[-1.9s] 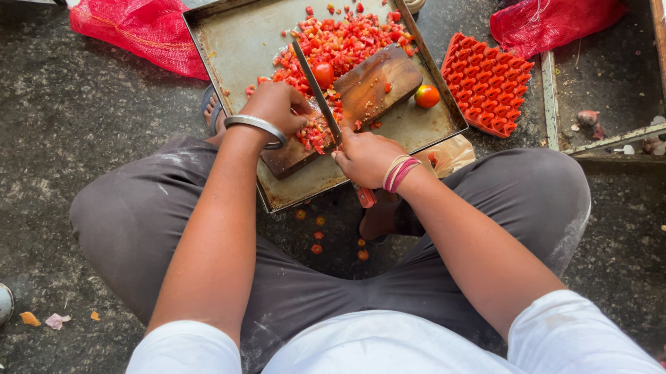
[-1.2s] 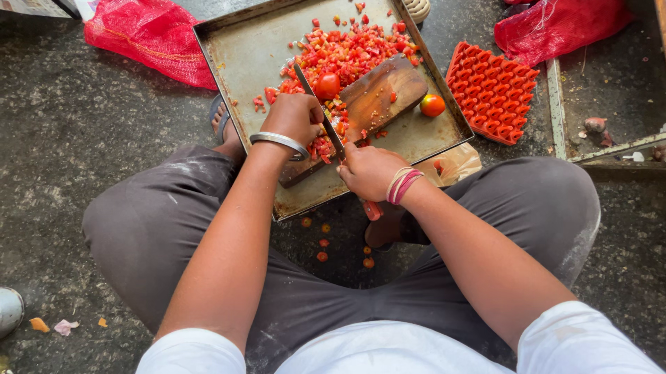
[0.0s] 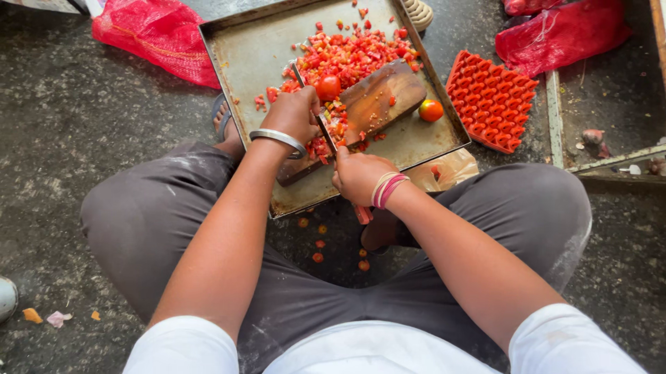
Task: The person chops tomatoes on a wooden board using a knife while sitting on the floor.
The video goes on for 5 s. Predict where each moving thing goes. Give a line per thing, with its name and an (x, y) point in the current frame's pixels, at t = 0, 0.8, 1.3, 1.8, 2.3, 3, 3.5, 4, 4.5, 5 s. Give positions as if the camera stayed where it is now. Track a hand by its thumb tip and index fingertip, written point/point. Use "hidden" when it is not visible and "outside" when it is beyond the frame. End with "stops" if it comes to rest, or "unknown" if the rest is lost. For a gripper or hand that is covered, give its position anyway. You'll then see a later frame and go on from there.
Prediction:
bunch of cut tomato pieces: (327, 137) (328, 133) (329, 134) (332, 135) (337, 131) (340, 130) stops

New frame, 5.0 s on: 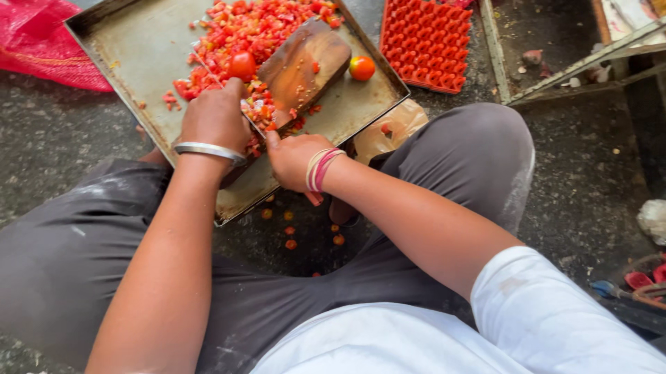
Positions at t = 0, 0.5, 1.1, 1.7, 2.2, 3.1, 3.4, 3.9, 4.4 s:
knife with red handle: (257, 130) (253, 127) (304, 91) (319, 109) (254, 178) (270, 109) (266, 107) (260, 115) (258, 101)
ripe red tomato: (242, 65) (242, 65) (242, 65) (225, 67) (159, 39) (248, 113) stops
bunch of cut tomato pieces: (258, 112) (253, 112) (275, 88) stops
left hand: (234, 111)/(240, 97) (232, 113)/(238, 98) (225, 66)/(228, 56) (247, 71)/(216, 51) (169, 45)/(156, 14) (252, 121)/(239, 101) (248, 119)/(239, 102) (246, 115)/(237, 100) (239, 114)/(242, 95)
right hand: (279, 160)/(281, 147) (280, 162)/(280, 146) (318, 123)/(330, 115) (331, 137)/(340, 132) (279, 196)/(283, 184) (283, 130)/(298, 123) (276, 131)/(290, 125) (276, 143)/(287, 132) (274, 129)/(282, 116)

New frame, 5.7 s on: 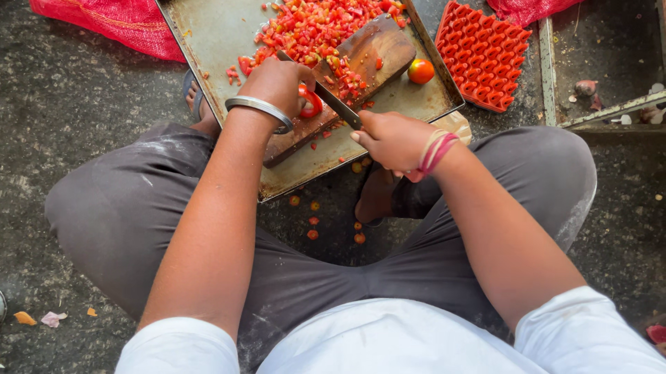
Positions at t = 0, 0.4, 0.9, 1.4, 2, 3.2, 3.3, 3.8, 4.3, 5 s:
knife with red handle: (348, 114) (333, 105) (321, 103) (326, 105) (327, 111) (322, 110) (323, 111) (336, 83) (318, 93) (348, 123)
left hand: (298, 102)/(309, 86) (299, 105)/(310, 87) (295, 101)/(307, 88) (300, 104)/(306, 90) (305, 108)/(306, 94) (314, 110)/(302, 93) (315, 112)/(303, 91) (299, 107)/(291, 79) (300, 106)/(292, 88) (296, 100)/(294, 91)
right hand: (352, 133)/(366, 140) (337, 126)/(353, 126) (333, 133)/(343, 122) (334, 130)/(344, 119) (339, 136)/(352, 133) (327, 145)/(342, 140) (328, 140)/(343, 136) (345, 114)/(361, 111) (332, 125)/(347, 120) (357, 144)/(369, 145)

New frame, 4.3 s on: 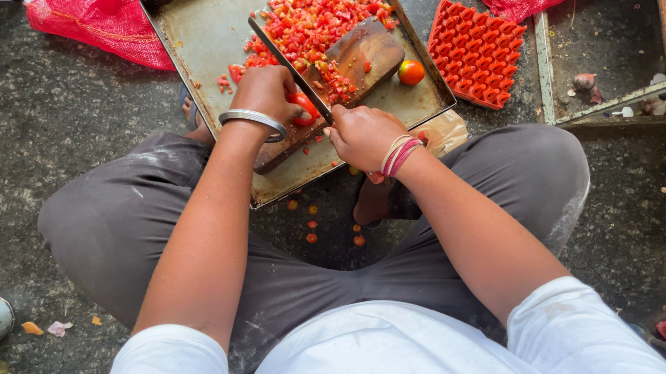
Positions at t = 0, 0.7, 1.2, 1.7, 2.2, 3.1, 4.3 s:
knife with red handle: (313, 98) (344, 127) (309, 106) (329, 127) (307, 108) (300, 110) (313, 108)
left hand: (297, 111)/(288, 93) (292, 105)/(290, 96) (290, 102)/(293, 95) (289, 95)/(295, 93) (286, 99)/(292, 99) stops
right hand: (328, 130)/(343, 124) (354, 148)/(366, 148) (317, 133)/(333, 130) (338, 146)/(355, 146) (314, 134)/(329, 132) (309, 142)/(325, 139) (321, 132)/(339, 133)

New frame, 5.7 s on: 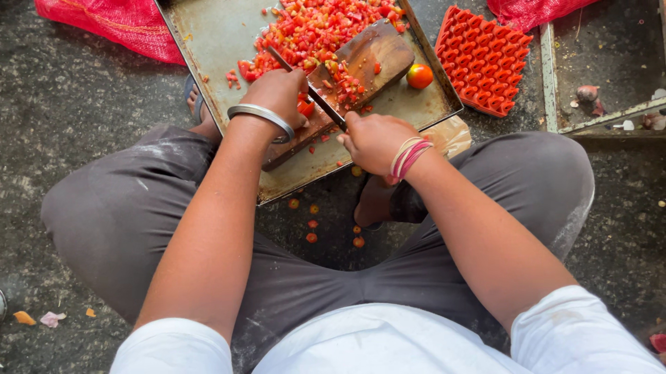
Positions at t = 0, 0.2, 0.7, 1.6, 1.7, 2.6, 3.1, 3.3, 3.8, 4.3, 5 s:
knife with red handle: (333, 115) (331, 120) (333, 111) (323, 109) (323, 112) (317, 120) (314, 100) (317, 113) (322, 119) (317, 113) (332, 134)
left hand: (303, 124)/(299, 89) (305, 124)/(302, 87) (299, 120)/(293, 90) (302, 113)/(301, 96) (301, 112)/(302, 96) (294, 106)/(296, 94) (296, 110)/(295, 96) (291, 106)/(295, 97) (296, 105)/(294, 94) (296, 108)/(292, 92) (285, 101)/(293, 96)
right hand: (340, 134)/(358, 131) (336, 142)/(355, 139) (344, 135)/(361, 132) (330, 131)/(347, 130) (330, 135)/(348, 135) (332, 152)/(342, 143) (323, 131)/(338, 124) (325, 140)/(340, 134) (326, 142)/(343, 139) (321, 136)/(338, 131) (335, 155)/(353, 152)

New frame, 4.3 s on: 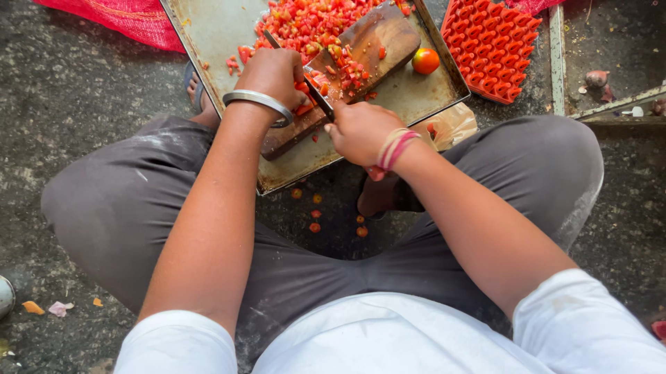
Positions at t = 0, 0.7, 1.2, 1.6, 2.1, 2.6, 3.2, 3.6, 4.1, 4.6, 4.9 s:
knife with red handle: (322, 103) (338, 124) (334, 122) (319, 105) (328, 120) (325, 118) (314, 96) (333, 126) (328, 123) (313, 100) (314, 111)
left hand: (300, 98)/(295, 82) (289, 91)/(297, 86) (290, 88)/(295, 86) (294, 96)/(295, 88) (292, 94)/(295, 88) (288, 92)/(293, 89) (292, 95)/(293, 88) stops
right hand: (326, 126)/(343, 121) (341, 146)/(358, 143) (342, 146)/(357, 144) (325, 129)/(341, 124) (335, 143)/(353, 140) (331, 140)/(345, 135) (323, 128)/(339, 122) (341, 151)/(361, 150) (327, 147)/(346, 145) (321, 129)/(339, 129) (320, 138)/(339, 134)

